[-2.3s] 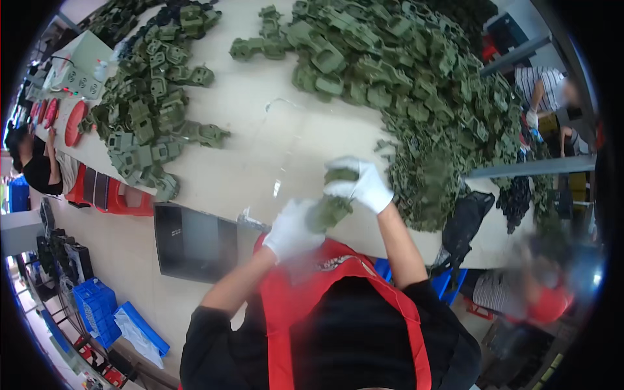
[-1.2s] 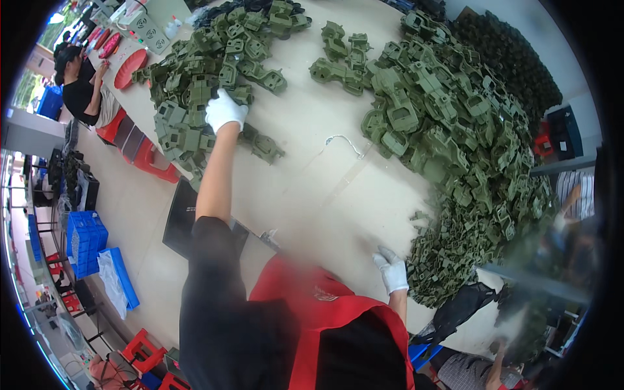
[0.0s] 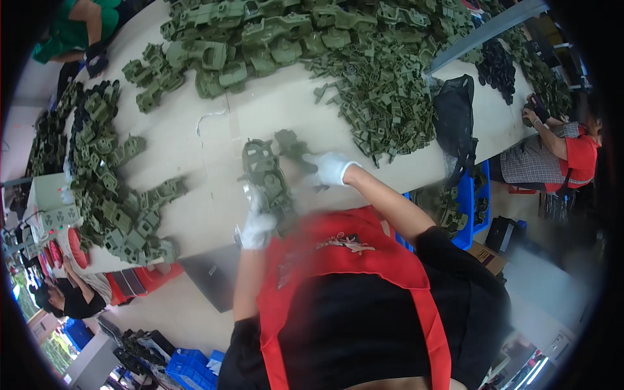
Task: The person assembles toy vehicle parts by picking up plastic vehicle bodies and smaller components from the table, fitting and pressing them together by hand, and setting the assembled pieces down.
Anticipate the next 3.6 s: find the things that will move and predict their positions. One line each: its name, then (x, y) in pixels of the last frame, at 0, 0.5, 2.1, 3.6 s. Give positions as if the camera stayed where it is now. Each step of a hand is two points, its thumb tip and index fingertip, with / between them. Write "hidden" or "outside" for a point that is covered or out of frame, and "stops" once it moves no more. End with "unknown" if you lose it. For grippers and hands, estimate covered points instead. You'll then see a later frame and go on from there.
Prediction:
green toy vehicle body: (267, 183) (269, 188) (299, 193) (263, 201)
left hand: (275, 210)/(276, 185) (273, 177)/(268, 162) (308, 195)/(301, 172) (277, 203)/(272, 191)
right hand: (306, 176)/(308, 158) (313, 102)/(320, 101) (328, 106)/(341, 99) (300, 205)/(301, 200)

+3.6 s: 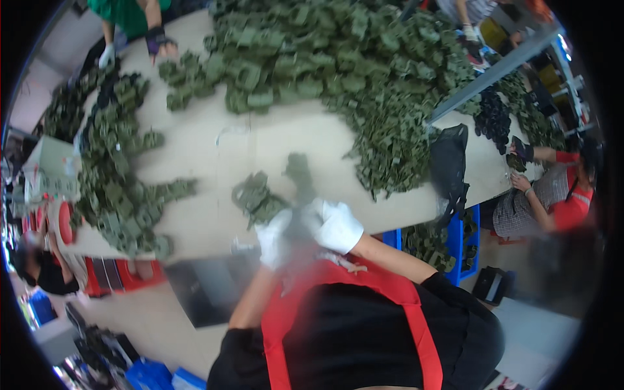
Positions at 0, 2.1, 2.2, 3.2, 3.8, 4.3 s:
green toy vehicle body: (273, 210) (297, 203) (299, 212) (316, 233) (319, 228) (323, 248)
left hand: (284, 215)/(282, 204) (293, 238)/(279, 218) (289, 232)/(269, 206) (325, 250)/(312, 229) (299, 243)/(285, 220) (307, 256)/(296, 230)
right hand: (307, 217)/(309, 213) (318, 216)/(313, 176) (319, 225)/(313, 185) (318, 236)/(312, 214) (350, 203)/(348, 194) (308, 250)/(295, 232)

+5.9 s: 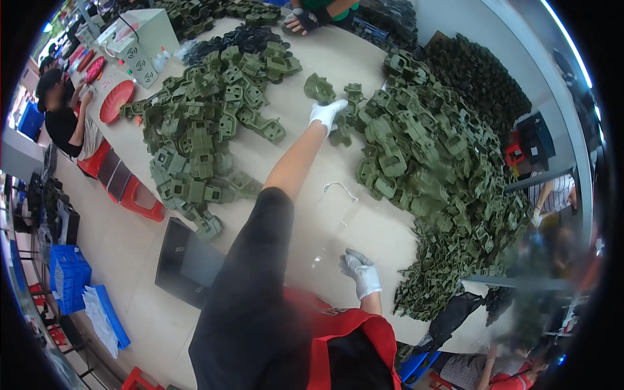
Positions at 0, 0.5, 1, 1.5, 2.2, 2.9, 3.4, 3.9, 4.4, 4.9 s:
green toy vehicle body: (323, 95) (331, 85) stops
green toy vehicle body: (244, 185) (264, 194) (344, 232) (362, 261) (336, 264) (366, 280) (242, 249) (245, 300) (335, 283) (365, 300)
green toy vehicle chassis: hidden hidden hidden hidden (366, 282) (362, 264) stops
small green plastic part: hidden hidden hidden hidden hidden (402, 263) (299, 215) (273, 197) (379, 277) hidden
left hand: (347, 104)/(327, 102) (255, 191)/(266, 177) (323, 229)/(322, 221) (340, 276)/(356, 243) (338, 285)/(347, 260) (375, 281)/(383, 269) (248, 234)/(253, 232) (252, 298)/(249, 281) (348, 283)/(347, 260) (378, 305)/(383, 285)
right hand: (348, 259)/(349, 251) (337, 262)/(338, 257) (346, 260)/(358, 250) (385, 270)/(396, 251) (352, 291)/(354, 279) (408, 273)/(408, 265) (363, 260)/(362, 254) (273, 200)/(277, 195) (365, 278)/(367, 270) (393, 296)/(397, 293)

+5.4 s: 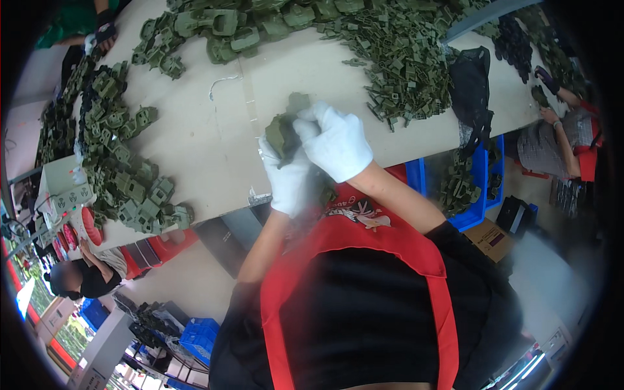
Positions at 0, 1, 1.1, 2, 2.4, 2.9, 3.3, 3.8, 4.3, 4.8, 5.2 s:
green toy vehicle body: (294, 156) (266, 144) (269, 145) (269, 149) (267, 150) (257, 157) (248, 165) (270, 162) (254, 145) (291, 143) (322, 178)
green toy vehicle chassis: (298, 109) (298, 109) (298, 109) (298, 109) (298, 109) (298, 109) (300, 123) (264, 145) hidden hidden hidden
left hand: (309, 144)/(285, 125) (280, 148)/(275, 134) (285, 148)/(275, 136) (290, 155)/(288, 142) (288, 161)/(283, 144) (281, 159)/(275, 142) (228, 163)/(244, 150) (225, 185)/(255, 132) (239, 138)/(263, 120) (308, 208)/(300, 185) (330, 203)/(319, 171)
right hand: (303, 120)/(308, 111) (315, 157)/(310, 141) (317, 153)/(312, 137) (321, 163)/(324, 158) (314, 174)/(310, 167) (304, 164)/(306, 158) (296, 118)/(307, 104) (273, 148)/(262, 133) (286, 124)/(275, 91) (317, 141)/(313, 101) (351, 192)/(322, 140)

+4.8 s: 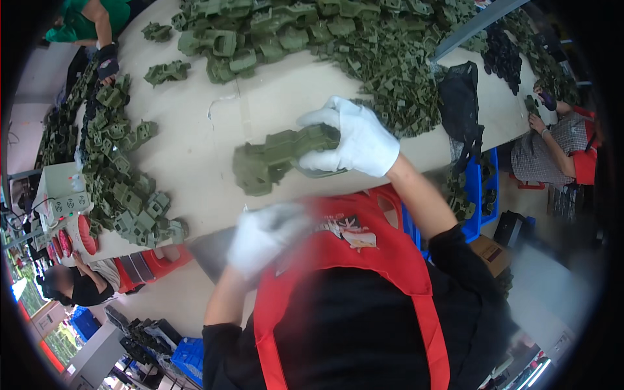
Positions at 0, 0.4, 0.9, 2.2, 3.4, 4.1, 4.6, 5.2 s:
green toy vehicle body: (285, 156) (311, 193) (314, 195) (306, 203) (306, 206) (306, 206) (309, 200) (309, 172)
left hand: (299, 221)/(292, 199) (320, 216)/(312, 186) (327, 204)/(313, 187) (305, 208)/(286, 185) (306, 206)/(292, 185) (305, 212)/(295, 185) (304, 199)/(294, 175) (290, 207)/(256, 145)
right hand: (310, 154)/(307, 116) (341, 205)/(315, 155) (327, 184)/(319, 164) (311, 202)/(291, 180) (304, 198)/(297, 182) (314, 202)/(300, 183) (307, 192)/(299, 179) (326, 178)/(313, 124)

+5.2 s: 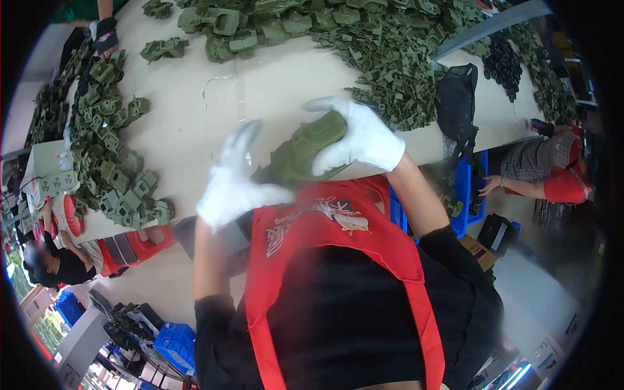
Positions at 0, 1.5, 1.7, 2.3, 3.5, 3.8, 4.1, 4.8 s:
green toy vehicle body: (304, 153) (141, 52) stops
green toy vehicle body: (131, 111) (131, 111) (132, 111) (235, 149) (259, 145) (258, 132) (284, 120) (284, 130)
small green plastic part: hidden hidden hidden hidden hidden (321, 70) (311, 90) hidden
left hand: (281, 190)/(250, 125) (148, 56)/(144, 67) (147, 86)/(131, 94) (177, 133)/(195, 117) (237, 126)/(251, 125) (257, 124)/(264, 115) (294, 110)/(279, 84) (299, 120)/(278, 96)
right hand: (320, 161)/(310, 107) (314, 149)/(316, 140) (317, 147)/(319, 139) (249, 139)/(233, 111) (316, 58)/(318, 57) (314, 79)/(315, 74) (311, 96)/(316, 88) (298, 98)/(303, 96)

